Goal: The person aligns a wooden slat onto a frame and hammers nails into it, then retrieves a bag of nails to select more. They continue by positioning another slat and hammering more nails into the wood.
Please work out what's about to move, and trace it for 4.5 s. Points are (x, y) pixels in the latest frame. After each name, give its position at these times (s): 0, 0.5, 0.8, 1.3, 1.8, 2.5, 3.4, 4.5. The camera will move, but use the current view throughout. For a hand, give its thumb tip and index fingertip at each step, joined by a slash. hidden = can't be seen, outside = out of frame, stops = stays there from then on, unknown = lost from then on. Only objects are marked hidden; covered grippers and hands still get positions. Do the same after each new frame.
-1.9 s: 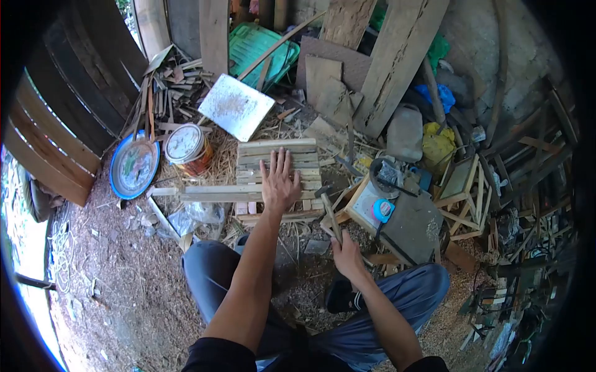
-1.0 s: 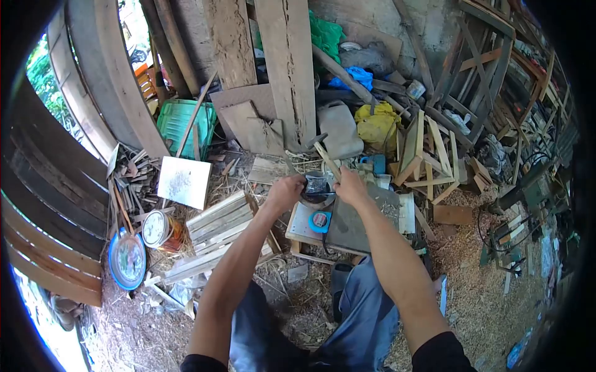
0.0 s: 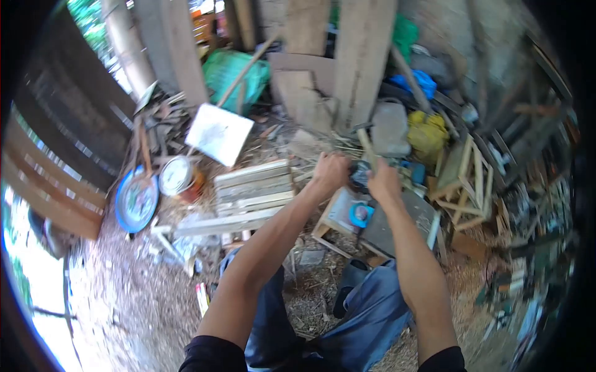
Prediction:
wooden-handled hammer: (369, 153) (260, 162) (192, 237) (191, 232) (187, 238) (182, 254) (281, 141) (290, 130)
large clear plastic bag: (197, 232) (197, 232) (197, 232) (193, 235) (185, 237) (172, 276) (244, 170) (275, 145)
left hand: (347, 172)/(345, 167) (188, 196)/(189, 195) (187, 250)/(189, 251) (196, 234)/(189, 238) (191, 238)/(194, 239) (156, 260)/(161, 259) (225, 122)/(224, 126) (262, 133)/(255, 128)
right hand: (370, 174)/(380, 166) (265, 183)/(275, 173) (193, 254)/(202, 247) (193, 245)/(197, 232) (194, 246)/(190, 234) (184, 266)/(185, 255) (263, 154)/(268, 149) (288, 137)/(295, 134)

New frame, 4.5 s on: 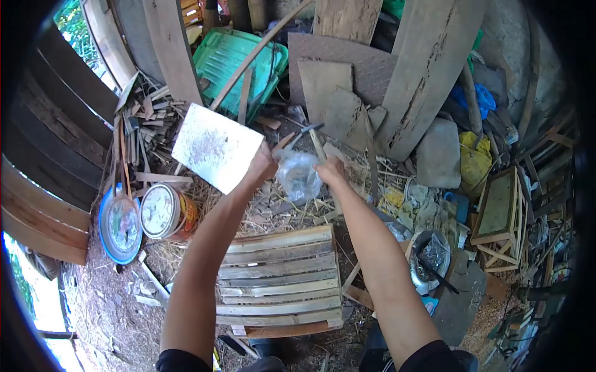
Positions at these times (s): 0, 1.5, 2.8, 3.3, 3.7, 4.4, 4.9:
wooden-handled hammer: (319, 152) (446, 229) (457, 239) (465, 244) (465, 246) (457, 247) (468, 249)
small clear bag of nails: (431, 253) (405, 232) (432, 245) (449, 249) (438, 250) (440, 264) (436, 268)
left hand: (278, 156)/(267, 147) (412, 222)/(410, 219) (440, 246)/(436, 228) (452, 250)/(452, 231) (433, 251)/(442, 229) (431, 269)/(434, 263) (452, 255)/(452, 239)
right hand: (316, 162)/(325, 156) (424, 239)/(425, 230) (437, 256)/(450, 243) (443, 264)/(455, 244) (445, 257)/(453, 245) (444, 264)/(455, 252) (451, 259)/(459, 247)

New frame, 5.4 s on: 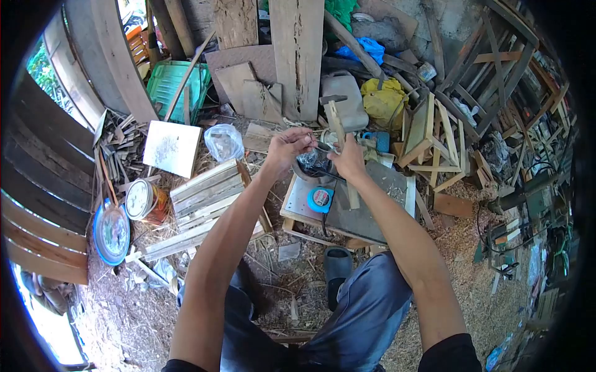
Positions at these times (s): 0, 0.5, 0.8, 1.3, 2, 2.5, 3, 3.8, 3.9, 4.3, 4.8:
wooden-handled hammer: (340, 139) (329, 141) (325, 144) (321, 143) (348, 125) (348, 123) (340, 115) (285, 129) (291, 124) (300, 125) (301, 127)
small clear bag of nails: (314, 161) (314, 161) (312, 157) (311, 156) (316, 147) (311, 138) (296, 136) (238, 176) (235, 173) (228, 162) (225, 159)
left hand: (308, 138)/(310, 132) (306, 142)/(307, 135) (304, 146)/(305, 140) (304, 147)/(305, 142) (302, 133)/(309, 131) (300, 127)/(305, 124) (284, 123)/(290, 120) (234, 168)/(234, 155) (232, 167)/(229, 154) (234, 162)/(216, 147) (228, 163)/(226, 141)
right hand: (332, 154)/(343, 142) (330, 156)/(336, 142) (326, 159)/(335, 144) (329, 157)/(333, 146) (331, 131)/(338, 130) (326, 122)/(338, 119) (312, 115)/(326, 114) (256, 161)/(268, 151) (258, 157)/(270, 148) (260, 145)/(282, 134) (254, 152)/(282, 140)

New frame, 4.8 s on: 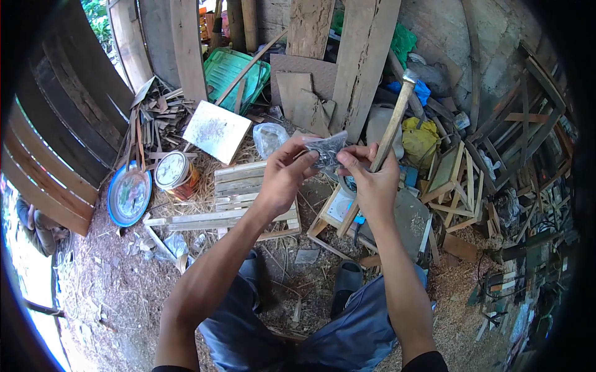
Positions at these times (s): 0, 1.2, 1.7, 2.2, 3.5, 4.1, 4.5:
wooden-handled hammer: (385, 144) (379, 143) (369, 143) (360, 143) (381, 151) (394, 162) (390, 171)
small clear bag of nails: (325, 151) (324, 146) (319, 148) (315, 147) (329, 151) (342, 151) (355, 168)
left hand: (316, 156)/(316, 138) (324, 152)/(316, 141) (323, 151)/(315, 141) (317, 151)/(310, 139) (316, 147)/(314, 139) (338, 154)/(334, 143) (352, 177)/(347, 167)
right hand: (345, 152)/(366, 150) (337, 155)/(360, 151) (334, 158)/(355, 153) (332, 161)/(347, 154) (350, 149)/(366, 153) (372, 152)/(383, 156) (372, 170)/(373, 168)

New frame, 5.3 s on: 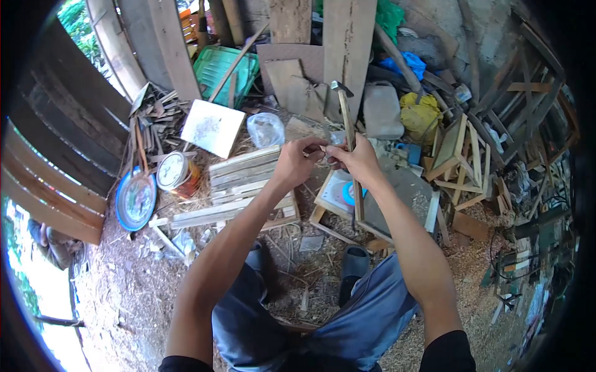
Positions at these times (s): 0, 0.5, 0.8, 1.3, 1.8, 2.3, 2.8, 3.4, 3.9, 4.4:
wooden-handled hammer: (351, 141) (344, 165) (391, 208) (389, 208) (394, 224) (394, 230) (399, 226) (400, 222) (367, 204) (300, 203)
small metal nail: (322, 149) (326, 168) (373, 202) (376, 211) (375, 202) (373, 201) (373, 202) (374, 201) (343, 209) (278, 201)
left hand: (321, 153)/(321, 147) (320, 165)/(323, 161) (371, 197)/(373, 194) (374, 217)/(377, 210) (376, 204)/(372, 200) (376, 204)/(372, 200) (375, 205)/(372, 202) (374, 204)/(373, 200) (336, 213)/(338, 206) (273, 201)/(275, 198)
right hand: (330, 149)/(340, 147) (336, 171)/(343, 168) (380, 207)/(377, 209) (381, 218)/(385, 218) (390, 228)/(397, 225) (390, 235)/(397, 233) (394, 231)/(400, 232) (394, 224)/(398, 225) (347, 210)/(356, 208) (282, 198)/(291, 196)

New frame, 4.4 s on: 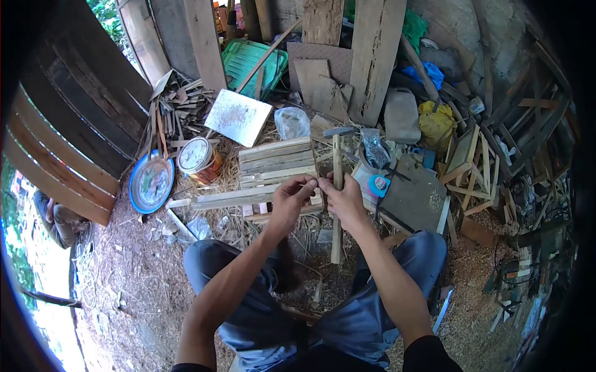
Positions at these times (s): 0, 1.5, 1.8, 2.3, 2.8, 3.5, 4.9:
wooden-handled hammer: (337, 186) (354, 184) (389, 154) (389, 136) (403, 139) (411, 139) (418, 141)
small clear bag of nails: (373, 148) (373, 148) (373, 148) (374, 145) (377, 149) (370, 119) (380, 152)
small metal nail: (317, 183) (331, 181) hidden hidden hidden hidden hidden
left hand: (312, 182)/(313, 180) (321, 171)/(322, 171) (357, 147)/(356, 147) (363, 144)/(360, 142) (373, 143)/(369, 138) (369, 116)/(370, 117) (379, 145)/(375, 141)
right hand: (321, 180)/(329, 179) (339, 184)/(345, 182) (377, 155)/(385, 152) (387, 154)/(395, 145) (395, 154)/(405, 147) (396, 143)/(409, 140) (404, 145)/(416, 143)

